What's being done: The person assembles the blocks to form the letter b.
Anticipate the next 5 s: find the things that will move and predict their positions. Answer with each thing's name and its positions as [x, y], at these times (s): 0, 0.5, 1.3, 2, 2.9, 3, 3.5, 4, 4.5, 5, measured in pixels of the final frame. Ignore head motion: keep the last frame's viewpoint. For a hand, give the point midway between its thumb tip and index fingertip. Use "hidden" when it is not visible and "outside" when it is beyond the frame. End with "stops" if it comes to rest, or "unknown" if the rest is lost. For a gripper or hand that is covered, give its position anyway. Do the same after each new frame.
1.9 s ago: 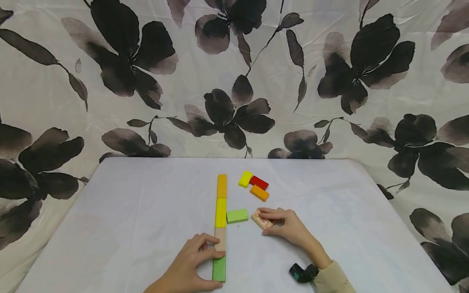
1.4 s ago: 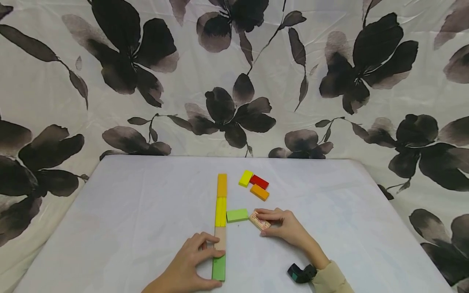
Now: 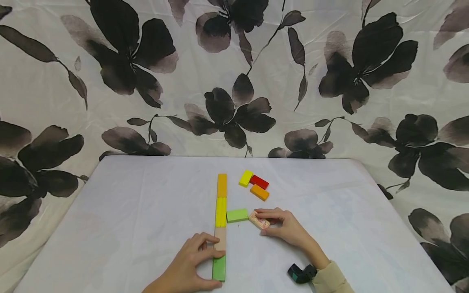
orange block: [259, 192] [259, 192] [259, 192] [259, 192] [258, 193] [258, 193] [264, 197] [280, 207] [284, 226] [282, 237]
right hand: [251, 222] [251, 221] [251, 221] [251, 219] [250, 191] [250, 192] [256, 199] [272, 211] [277, 228] [273, 243]

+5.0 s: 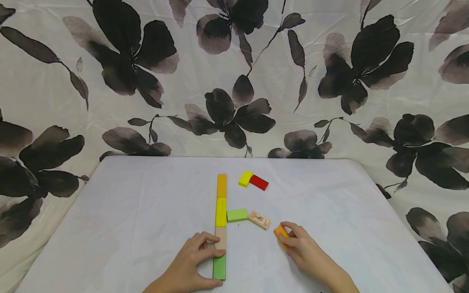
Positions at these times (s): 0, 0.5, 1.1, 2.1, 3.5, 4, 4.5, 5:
orange block: [282, 236] [275, 241] stops
red block: [259, 182] [259, 182] [259, 182] [259, 182] [259, 182] [256, 182] [269, 187] [288, 202]
right hand: [273, 242] [265, 244] [262, 243] [262, 242] [257, 181] [248, 183] [261, 189] [280, 203]

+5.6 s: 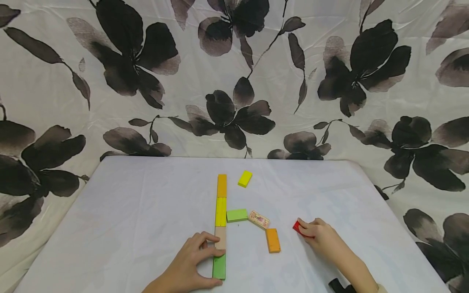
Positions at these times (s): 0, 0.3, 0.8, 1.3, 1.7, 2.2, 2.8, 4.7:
red block: [300, 229] [301, 244] [284, 268] [258, 277] [241, 275] [238, 271] [236, 272] hidden
right hand: [292, 229] [293, 245] [278, 274] [252, 280] [234, 280] [229, 275] [227, 276] unknown

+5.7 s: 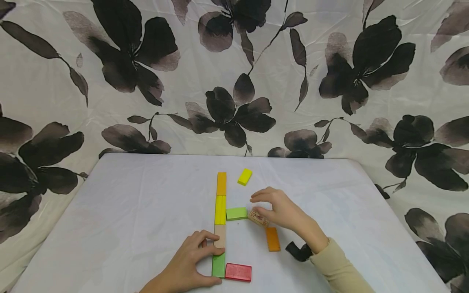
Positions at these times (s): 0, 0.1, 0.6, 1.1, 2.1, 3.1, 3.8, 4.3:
yellow block: [245, 177] [245, 177] [245, 177] [244, 177] [276, 185] [301, 222] [299, 257] [281, 270]
right hand: [244, 205] [245, 195] [243, 174] [237, 178] [269, 187] [292, 226] [288, 262] [270, 276]

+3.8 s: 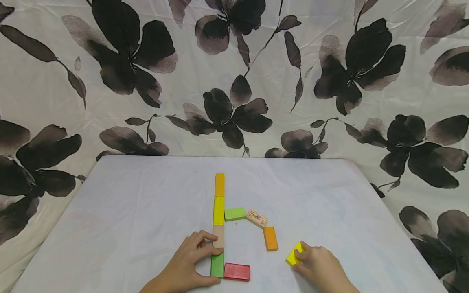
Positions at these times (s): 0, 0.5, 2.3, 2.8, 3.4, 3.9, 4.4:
yellow block: [295, 254] [278, 268] [260, 260] stops
right hand: [286, 260] [267, 274] [251, 266] stops

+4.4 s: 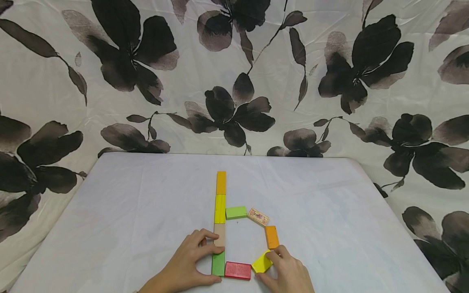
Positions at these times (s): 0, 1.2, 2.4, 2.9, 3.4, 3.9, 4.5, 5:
right hand: [253, 266] [268, 227] [263, 235] [263, 235] [264, 234] [262, 217] [255, 215] [255, 215]

